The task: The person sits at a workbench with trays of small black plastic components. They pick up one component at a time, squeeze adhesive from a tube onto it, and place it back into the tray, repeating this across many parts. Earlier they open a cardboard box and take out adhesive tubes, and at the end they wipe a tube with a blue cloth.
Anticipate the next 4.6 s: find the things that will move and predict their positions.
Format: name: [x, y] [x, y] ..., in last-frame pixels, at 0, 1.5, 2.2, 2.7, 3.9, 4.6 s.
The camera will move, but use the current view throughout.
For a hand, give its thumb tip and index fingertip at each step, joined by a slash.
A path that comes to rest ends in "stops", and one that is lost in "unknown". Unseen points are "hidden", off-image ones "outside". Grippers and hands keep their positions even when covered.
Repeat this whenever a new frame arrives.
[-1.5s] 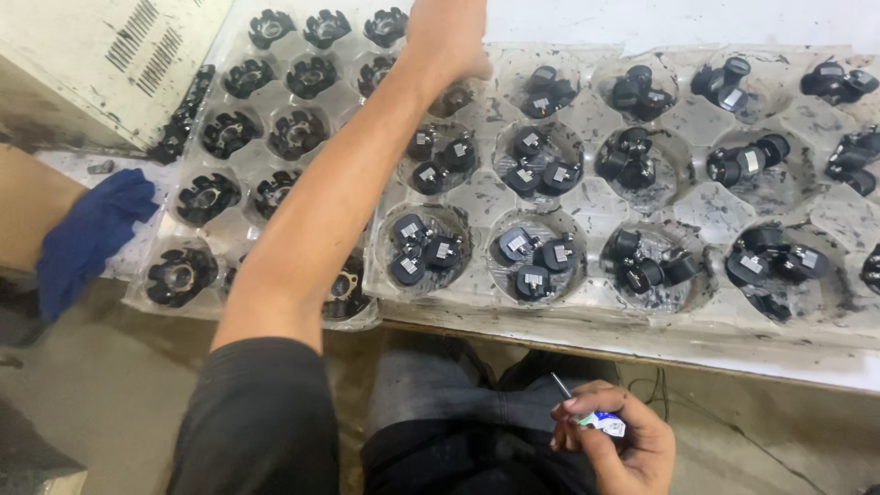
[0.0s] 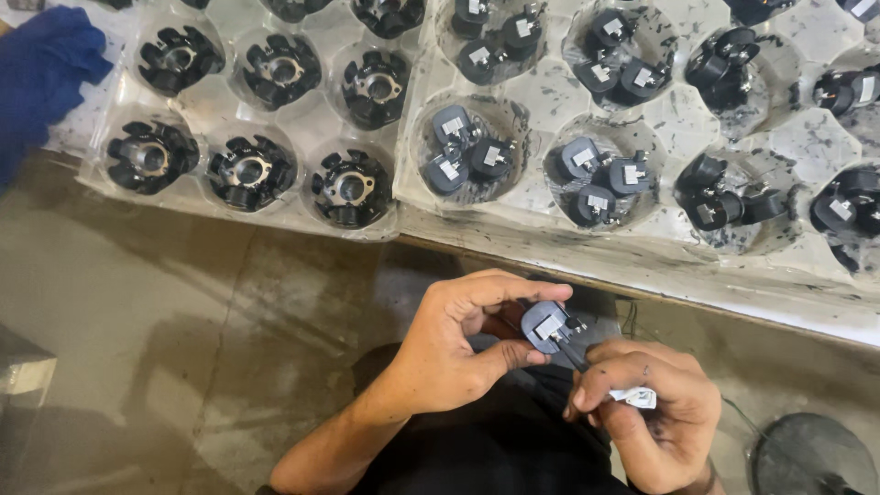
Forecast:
crumpled adhesive tube with dark nozzle: [619, 392] [626, 388] [603, 392] [594, 390] [586, 373] [649, 389]
small round black component: [549, 327] [534, 328] [534, 344] [532, 341] [518, 327] hidden
left hand: [538, 346]/[563, 293] [532, 356]/[546, 307] [526, 362]/[552, 324] [523, 355]/[548, 325] [492, 323]/[527, 311] unknown
right hand: [611, 400]/[592, 398] [608, 380]/[590, 381] [592, 394]/[574, 392] [579, 389]/[567, 397] [578, 381]/[564, 392] [636, 397]/[621, 399]

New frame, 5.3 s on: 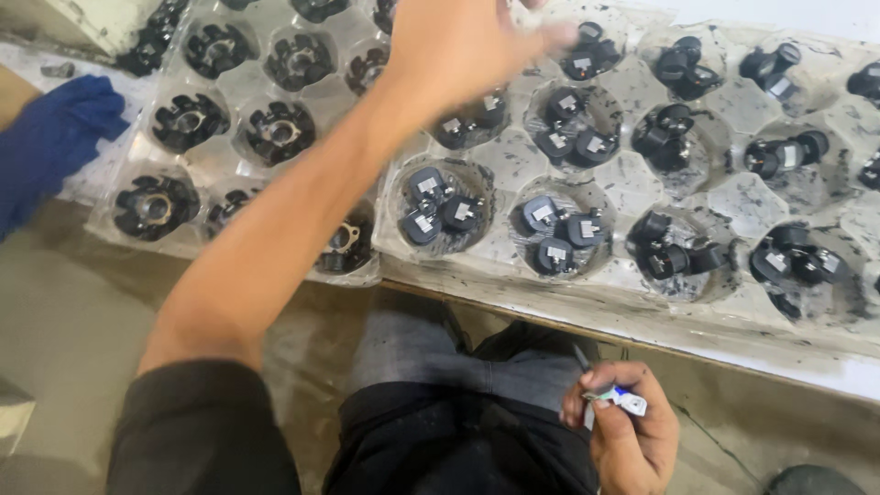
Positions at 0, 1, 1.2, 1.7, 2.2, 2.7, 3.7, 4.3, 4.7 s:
crumpled adhesive tube with dark nozzle: [616, 397] [282, 356] [236, 334] [179, 273] hidden hidden hidden hidden hidden
brown cardboard box with label: [14, 94] [14, 94] [14, 94] [14, 94] [14, 94] [14, 94] [14, 94] outside outside
left hand: [561, 40]/[521, 15] [266, 359]/[275, 350] [223, 323]/[229, 320] [160, 262]/[163, 273] [115, 222]/[119, 233] [288, 298]/[289, 302] outside unknown
right hand: [605, 400]/[596, 380] [316, 384]/[312, 369] [311, 379]/[308, 369] [320, 361]/[318, 352] [318, 355]/[315, 348] [339, 335]/[328, 332] outside outside outside

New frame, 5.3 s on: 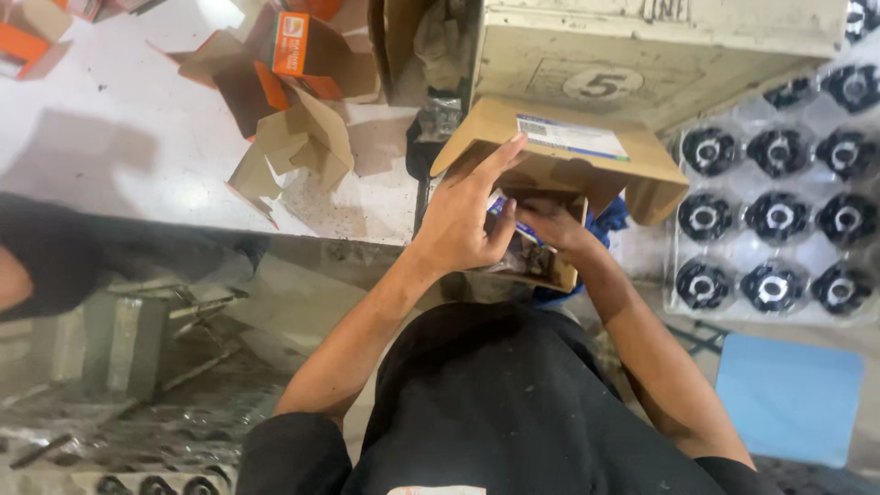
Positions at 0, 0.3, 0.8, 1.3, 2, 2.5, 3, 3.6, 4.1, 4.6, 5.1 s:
brown cardboard box with label: [550, 186] [542, 188] [549, 186] [546, 191] [550, 187] [554, 182] [556, 182] [552, 204] [551, 194] [552, 184] [556, 177]
blue and white adhesive tube: [512, 217] [522, 218] [524, 225] [525, 233] [504, 236] [520, 230] [539, 224] hidden hidden hidden [556, 244]
left hand: [507, 208]/[508, 137] [514, 205]/[509, 140] [515, 225]/[538, 220] [510, 220]/[518, 210] [526, 220]/[530, 192] [528, 237]/[547, 190] [530, 247]/[531, 196] [525, 243]/[532, 210] [546, 233]/[543, 206] [532, 227]/[528, 190] [524, 261]/[538, 240]
right hand: [515, 212]/[505, 205] [511, 222]/[511, 210] [531, 218]/[528, 206] [520, 248]/[534, 227] [517, 236]/[531, 228] [497, 235]/[496, 228] [548, 224]/[560, 199] [551, 230]/[557, 212] [523, 253]/[524, 238] [531, 267]/[537, 266] [593, 249]/[591, 229]

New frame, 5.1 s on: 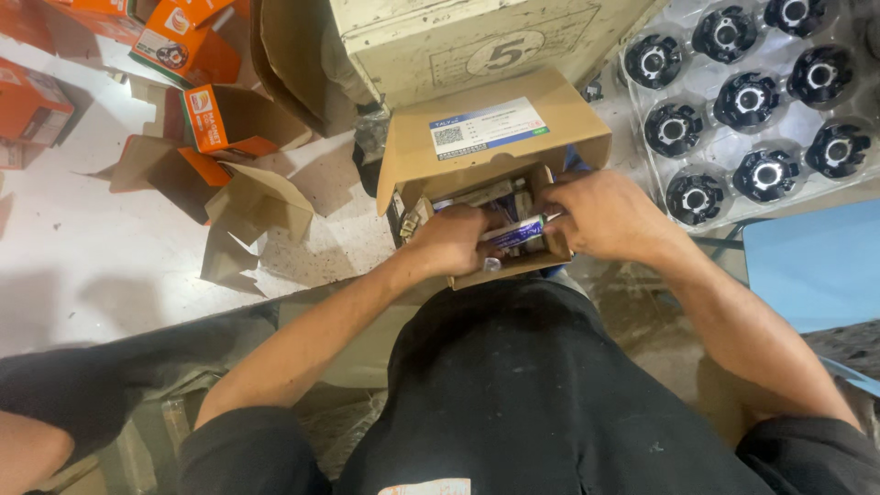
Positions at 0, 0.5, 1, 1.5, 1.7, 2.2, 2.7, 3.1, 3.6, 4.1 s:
full white adhesive tube: hidden hidden hidden hidden hidden [498, 228] [540, 228] [594, 191] stops
blue and white adhesive tube: [520, 231] [510, 212] [463, 222] [449, 218] [444, 217] [429, 213] [445, 235] [459, 233] [444, 231] [444, 231]
left hand: [496, 257]/[503, 230] [491, 243]/[493, 217] [487, 224]/[469, 194] [482, 214]/[467, 183] [473, 218]/[460, 183] [476, 253]/[476, 227] [480, 250]/[465, 198] [477, 233]/[474, 210] [493, 245]/[490, 249] [378, 241]/[387, 223]
right hand: [555, 226]/[546, 205] [522, 220]/[531, 189] [494, 232]/[498, 212] [511, 218]/[514, 216] [516, 224]/[512, 213] [514, 238]/[508, 217] [556, 246]/[558, 232] [616, 195]/[621, 195] [509, 233]/[507, 214] [494, 241]/[487, 224]

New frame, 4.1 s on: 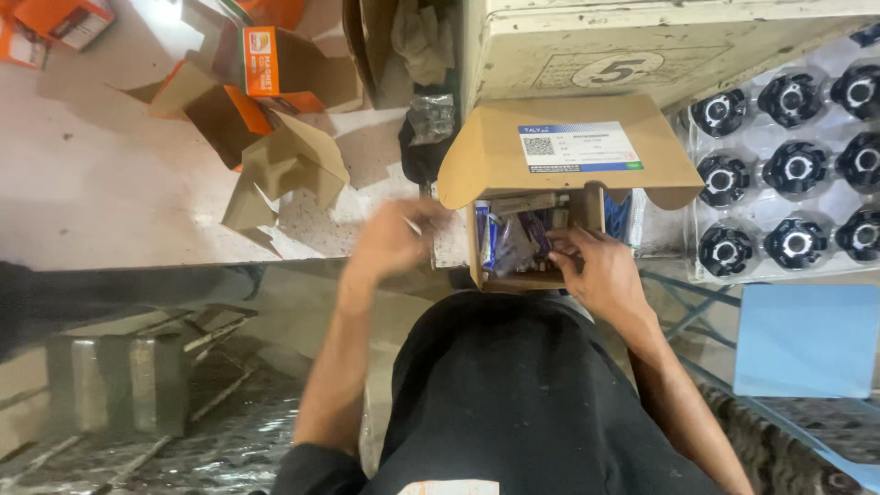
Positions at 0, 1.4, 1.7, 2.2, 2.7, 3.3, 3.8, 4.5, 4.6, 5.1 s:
brown cardboard box with label: [557, 182] [557, 182] [557, 182] [557, 182] [557, 182] [561, 183] [542, 226] [536, 233] stops
small clear plastic bag: [513, 246] [468, 253] [467, 257] [468, 269] [430, 219] hidden hidden hidden hidden hidden
small clear plastic nozzle: hidden hidden hidden hidden [505, 292] hidden hidden [704, 326] [704, 326] [828, 318]
left hand: [442, 228]/[456, 212] [456, 287]/[446, 276] [435, 263]/[434, 267] [454, 266]/[451, 253] [402, 223]/[416, 211] [444, 191]/[458, 160] [429, 194]/[445, 176] [694, 349]/[739, 335] [706, 345]/[742, 333] [817, 321]/[834, 311]
right hand: [558, 254]/[555, 236] [456, 266]/[458, 263] [477, 275]/[479, 268] [481, 299]/[482, 289] [499, 292]/[499, 286] [622, 282]/[633, 256] [608, 235]/[611, 229] [665, 319]/[659, 308] [685, 327]/[674, 321] [764, 310]/[761, 260]

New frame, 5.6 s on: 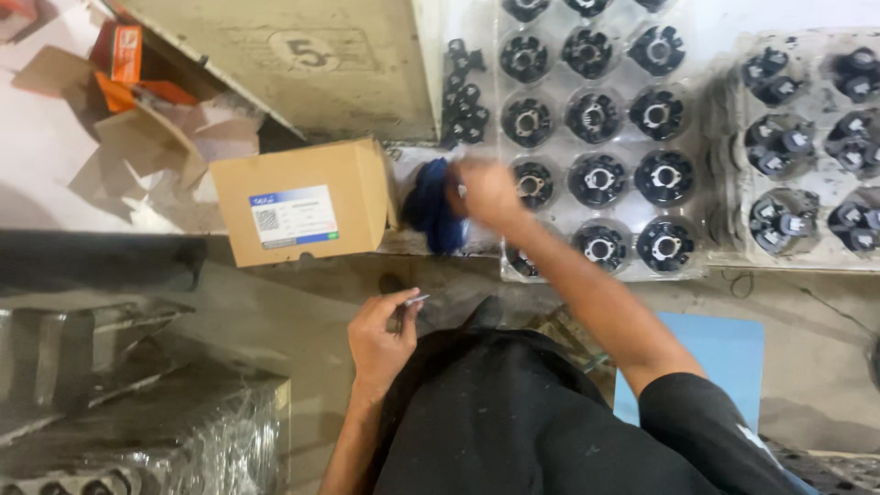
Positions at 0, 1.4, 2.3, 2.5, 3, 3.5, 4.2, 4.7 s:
blue cloth: [436, 203] [499, 137] stops
small clear plastic nozzle: [415, 298] [400, 247] [407, 254] stops
small metal blade: hidden [397, 160] [409, 238] stops
left hand: [416, 302]/[413, 290] [400, 249]/[399, 239] [400, 249]/[392, 248] stops
right hand: [449, 190]/[448, 177] [387, 157]/[393, 140] [414, 239]/[409, 228] [414, 234]/[406, 227] [415, 238]/[415, 229] [411, 246]/[403, 240] stops

